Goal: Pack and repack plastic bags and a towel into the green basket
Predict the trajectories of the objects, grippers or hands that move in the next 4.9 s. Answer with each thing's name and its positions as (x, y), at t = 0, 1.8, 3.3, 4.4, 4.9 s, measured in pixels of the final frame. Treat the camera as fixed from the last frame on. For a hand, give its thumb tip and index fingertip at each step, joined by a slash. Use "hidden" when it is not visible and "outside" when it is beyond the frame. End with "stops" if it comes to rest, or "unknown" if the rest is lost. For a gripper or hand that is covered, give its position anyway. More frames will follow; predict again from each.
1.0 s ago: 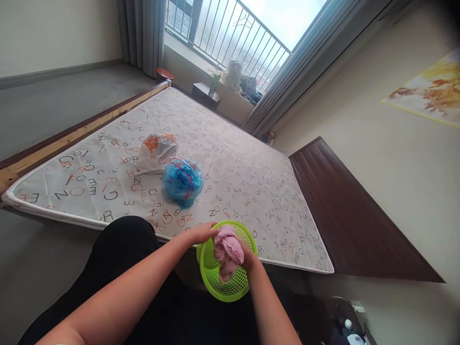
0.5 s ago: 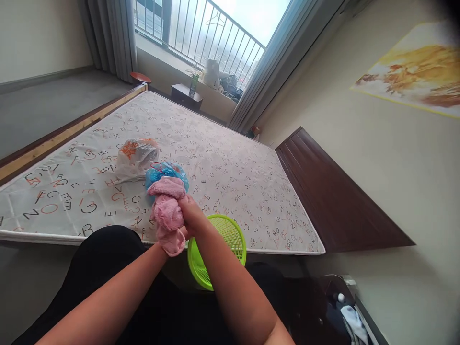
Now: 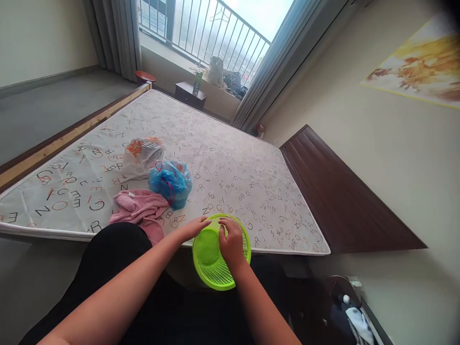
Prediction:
green plastic basket: (221, 252) (213, 240) (219, 230) (244, 208) (245, 204)
blue plastic bag with red drawstring: (170, 182) (170, 182) (170, 182) (195, 190) (196, 199)
left hand: (212, 221)/(213, 222) (195, 218)/(198, 220) (196, 217)/(192, 209) (195, 186)/(192, 181) (187, 207)/(181, 197)
right hand: (222, 227)/(217, 221) (233, 223)/(229, 219) (239, 222)/(235, 214) (252, 216)/(252, 209) (247, 223)/(242, 219)

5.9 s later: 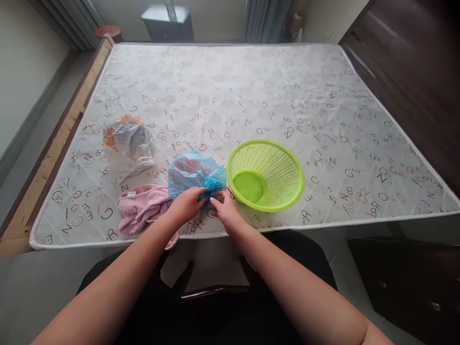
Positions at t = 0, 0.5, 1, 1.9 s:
left hand: (206, 195)/(209, 190) (197, 186)/(201, 182) (167, 175)/(173, 170) (196, 185)/(193, 176)
right hand: (209, 195)/(213, 191) (209, 185)/(215, 186) (215, 187)/(218, 185) (209, 194)/(211, 198)

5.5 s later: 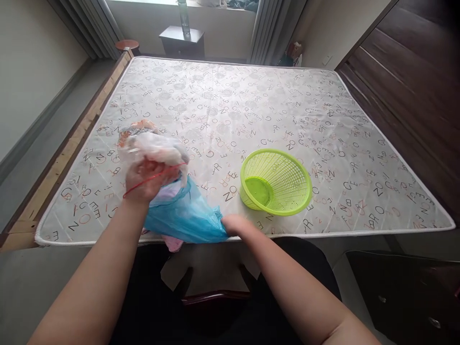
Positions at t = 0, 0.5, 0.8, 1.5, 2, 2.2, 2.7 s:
blue plastic bag with red drawstring: (185, 217) (184, 218) (185, 218) (181, 210) (185, 206) (188, 209) (181, 199)
small white and orange plastic bag: (158, 155) (179, 174) (180, 169) (198, 143) stops
left hand: (151, 158)/(156, 154) (179, 176)/(178, 170) (186, 191)/(185, 184) (168, 163)/(173, 167) (207, 193)/(211, 195) (212, 200)/(215, 195) (203, 182)/(206, 184)
right hand: (230, 233)/(225, 233) (225, 224)/(221, 221) (224, 221)/(220, 220) (211, 198)/(208, 200) (222, 186)/(219, 182) (225, 186)/(221, 175) (206, 203)/(208, 188)

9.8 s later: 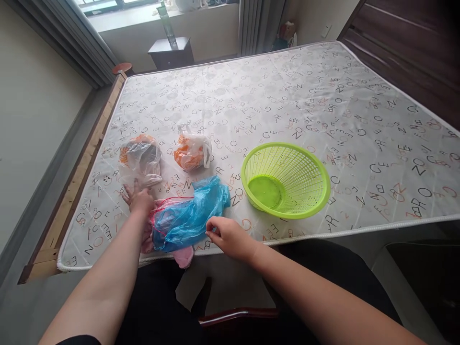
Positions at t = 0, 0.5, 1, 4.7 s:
white plastic bag with gray contents: (141, 163) (139, 169) (133, 162) (185, 191)
left hand: (151, 196)/(150, 189) (150, 196)/(137, 190) (132, 174)/(122, 169) (134, 180)/(134, 174)
right hand: (209, 233)/(208, 233) (207, 233)/(206, 235) (203, 225)/(201, 212) (239, 196)/(238, 199)

